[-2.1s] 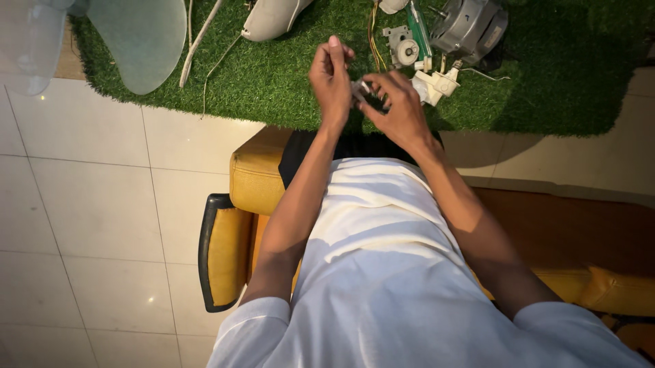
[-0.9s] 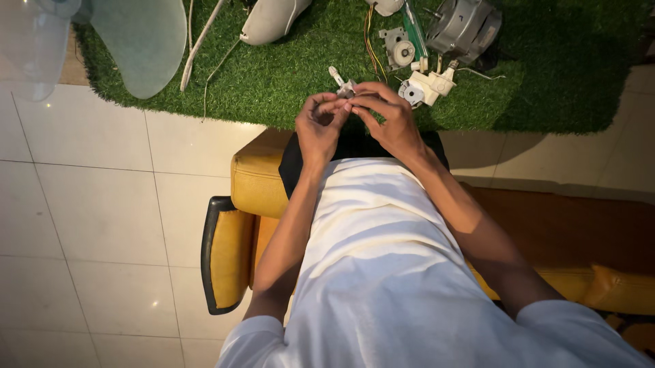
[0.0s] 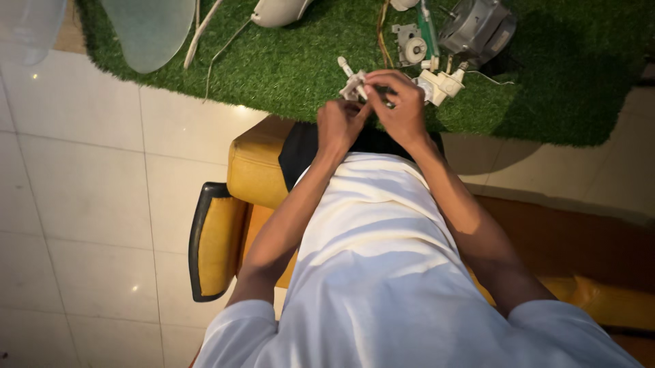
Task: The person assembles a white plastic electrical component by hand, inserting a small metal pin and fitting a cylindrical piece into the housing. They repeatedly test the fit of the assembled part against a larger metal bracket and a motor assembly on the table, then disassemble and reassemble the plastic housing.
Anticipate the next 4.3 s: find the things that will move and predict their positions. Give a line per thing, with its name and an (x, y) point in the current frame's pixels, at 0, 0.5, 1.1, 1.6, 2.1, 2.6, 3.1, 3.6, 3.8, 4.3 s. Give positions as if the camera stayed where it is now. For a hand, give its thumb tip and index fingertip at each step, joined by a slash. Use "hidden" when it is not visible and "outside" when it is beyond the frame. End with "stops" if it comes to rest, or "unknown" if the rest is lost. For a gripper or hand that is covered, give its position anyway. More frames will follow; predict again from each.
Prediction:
left hand: (371, 103)/(362, 107) (362, 102)/(361, 111) (364, 108)/(362, 115) (362, 108)/(361, 115) (363, 105)/(363, 111) (361, 99)/(361, 106) (355, 96)/(359, 101) stops
right hand: (368, 90)/(367, 83) (371, 93)/(370, 82) (360, 94)/(356, 86) (364, 93)/(356, 83) (376, 94)/(365, 82) (371, 92)/(370, 77) (366, 94)/(362, 79) (360, 101)/(359, 84) (361, 106)/(356, 87) (365, 96)/(366, 84)

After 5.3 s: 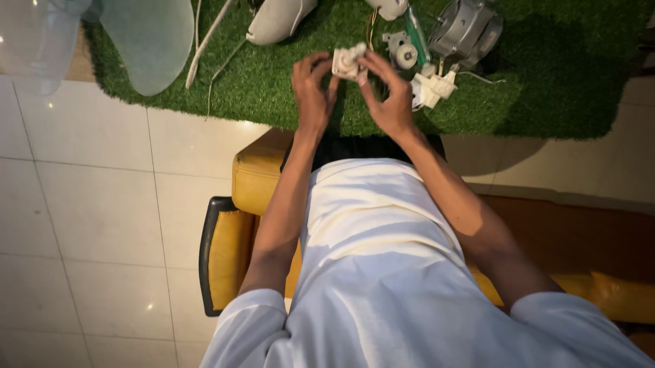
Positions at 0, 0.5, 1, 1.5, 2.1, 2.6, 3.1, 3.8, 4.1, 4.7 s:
white plastic housing with shaft: (348, 63) (316, 59) (300, 81) (315, 85) (316, 82) stops
left hand: (336, 78)/(334, 62) (310, 69)/(310, 66) (287, 83)/(290, 82) (303, 89)/(302, 85) (310, 94)/(310, 83) (319, 101)/(320, 90) (322, 103)/(322, 90) (318, 105)/(315, 94) (322, 107)/(318, 96) (320, 101)/(317, 92)
right hand: (359, 80)/(369, 52) (381, 81)/(383, 53) (350, 83)/(348, 73) (339, 60)/(339, 55) (347, 76)/(347, 50) (348, 60)/(351, 62) (326, 91)/(331, 85) (329, 82)/(327, 78) (329, 84)/(328, 81) (334, 80)/(329, 75)

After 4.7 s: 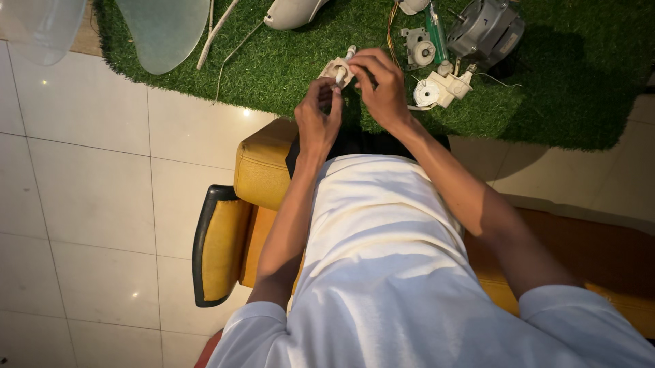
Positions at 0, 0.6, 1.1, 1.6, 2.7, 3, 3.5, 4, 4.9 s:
white plastic housing with shaft: (339, 73) (345, 69) (362, 47) (385, 50) (383, 106) (391, 114) (386, 133) (319, 143) (288, 136)
left hand: (337, 90)/(335, 81) (345, 92)/(342, 78) (353, 75)/(346, 57) (379, 87)/(367, 60) (398, 138)/(383, 125) (406, 147)/(404, 134) (393, 157)/(376, 143) (331, 173)/(305, 153) (310, 157)/(281, 147)
right hand: (353, 70)/(349, 64) (363, 59)/(354, 63) (369, 58)/(392, 17) (412, 55)/(412, 32) (407, 113)/(407, 80) (425, 124)/(399, 87) (380, 66)/(363, 59) (353, 66)/(350, 55) (352, 57)/(349, 49)

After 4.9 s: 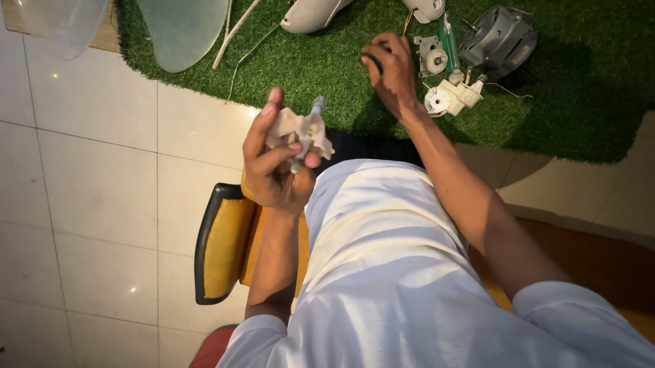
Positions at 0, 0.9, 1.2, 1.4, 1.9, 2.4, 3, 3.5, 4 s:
white plastic housing with shaft: (302, 135) (339, 137) (354, 131) (364, 130) (394, 138) (400, 130) (402, 129) (412, 164) (421, 171)
left hand: (322, 157)/(294, 146) (367, 159)/(338, 149) (381, 156)/(358, 145) (389, 153)/(367, 153) (408, 157)/(408, 155) (411, 160)/(413, 150) (420, 159)/(422, 151) (421, 198)/(427, 206) (435, 213)/(439, 211)
right hand: (365, 61)/(364, 53) (370, 68)/(375, 69) (395, 78)/(399, 76) (409, 143)/(410, 127) (416, 150)/(417, 134) (414, 139)/(416, 126) (404, 147)/(407, 137) (417, 167)/(415, 152) (421, 179)/(414, 168)

